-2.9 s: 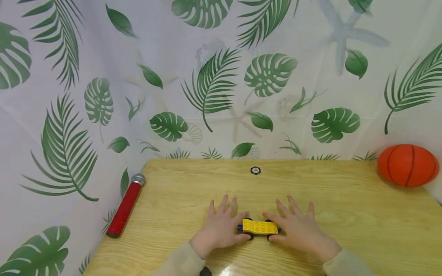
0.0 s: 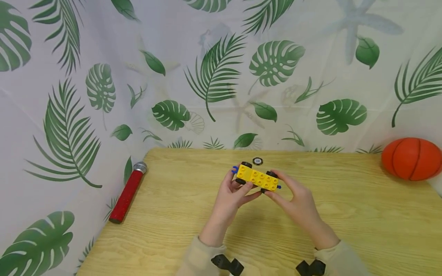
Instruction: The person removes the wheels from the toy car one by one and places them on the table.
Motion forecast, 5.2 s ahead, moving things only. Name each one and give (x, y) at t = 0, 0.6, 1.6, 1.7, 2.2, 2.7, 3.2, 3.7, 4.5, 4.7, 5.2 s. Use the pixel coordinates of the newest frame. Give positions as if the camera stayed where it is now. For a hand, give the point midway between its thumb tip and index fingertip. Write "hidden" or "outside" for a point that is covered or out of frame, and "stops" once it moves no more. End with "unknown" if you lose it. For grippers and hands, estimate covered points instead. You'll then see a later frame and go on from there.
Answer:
yellow and blue toy car: (257, 178) (251, 180) (250, 184) (250, 185) (250, 186) (250, 188) (252, 191) (253, 194) (255, 199) stops
black toy wheel: (271, 174) (266, 177) (267, 186) (267, 187) (266, 190) (266, 193) (267, 197) (269, 201) (270, 206) stops
black toy wheel: (247, 165) (242, 166) (246, 168) (247, 170) (248, 171) (248, 174) (250, 175) (253, 179) (257, 183) stops
left hand: (253, 170) (249, 170) (248, 171) (248, 171) (249, 173) (251, 176) (253, 177) (255, 179) stops
right hand: (272, 179) (269, 180) (268, 180) (267, 181) (266, 183) (265, 187) (266, 190) (268, 196) (270, 203) stops

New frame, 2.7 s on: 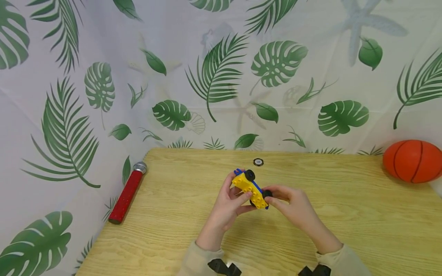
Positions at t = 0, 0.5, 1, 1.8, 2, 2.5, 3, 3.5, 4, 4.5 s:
yellow and blue toy car: (251, 189) (253, 192) (254, 195) (256, 200) (257, 201) (256, 200) (256, 199) (255, 198) (253, 198) (248, 194)
black toy wheel: (267, 195) (269, 198) (271, 202) (272, 208) (272, 209) (272, 207) (272, 206) (271, 205) (272, 203) (277, 198)
black toy wheel: (249, 175) (252, 177) (255, 180) (259, 184) (258, 184) (258, 183) (257, 182) (257, 181) (254, 182) (247, 178)
left hand: (253, 177) (254, 178) (256, 181) (259, 184) (259, 184) (258, 183) (257, 181) (256, 182) (255, 182) (249, 179)
right hand: (267, 189) (268, 191) (269, 197) (272, 205) (272, 207) (271, 208) (269, 206) (270, 206) (273, 205) (275, 200)

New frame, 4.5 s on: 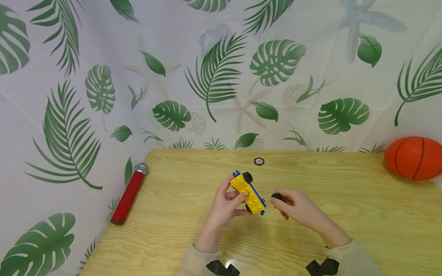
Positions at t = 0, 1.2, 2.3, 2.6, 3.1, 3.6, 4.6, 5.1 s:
right hand: (275, 199) (280, 189) (283, 192) (284, 194) (282, 197) (281, 197) (286, 187) (279, 178)

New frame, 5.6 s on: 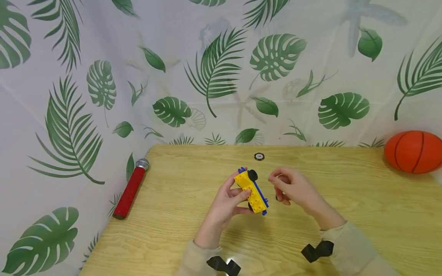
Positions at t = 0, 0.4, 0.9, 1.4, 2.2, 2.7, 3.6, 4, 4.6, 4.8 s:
yellow and blue toy car: (251, 192) (254, 195) (254, 195) (256, 197) (258, 201) stops
black toy wheel: (252, 176) (255, 178) (256, 178) (258, 180) (261, 182) (263, 183) stops
left hand: (253, 175) (255, 177) (256, 177) (258, 179) (260, 183) stops
right hand: (271, 177) (266, 179) (262, 180) (261, 181) (262, 184) stops

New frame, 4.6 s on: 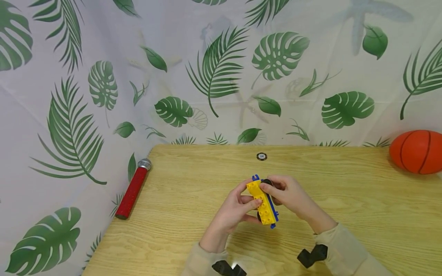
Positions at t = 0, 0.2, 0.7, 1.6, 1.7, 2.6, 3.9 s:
yellow and blue toy car: (262, 202) (263, 201) (258, 200) (254, 195) (255, 195) (253, 194) (250, 193)
black toy wheel: (267, 182) (267, 182) (275, 180) (285, 176) (287, 176) (303, 180) (311, 185)
left hand: (264, 184) (265, 184) (260, 183) (256, 179) (256, 179) (255, 178) (251, 178)
right hand: (266, 185) (266, 185) (273, 181) (282, 177) (283, 178) (299, 182) (308, 183)

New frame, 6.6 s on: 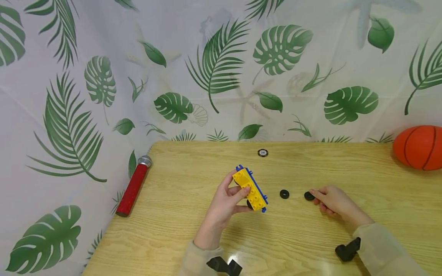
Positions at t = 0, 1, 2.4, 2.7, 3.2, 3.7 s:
left hand: (251, 174) (251, 173) (251, 173) (254, 175) (258, 175) (263, 176)
right hand: (310, 193) (311, 182) (295, 167) (289, 168) (281, 169) (270, 170)

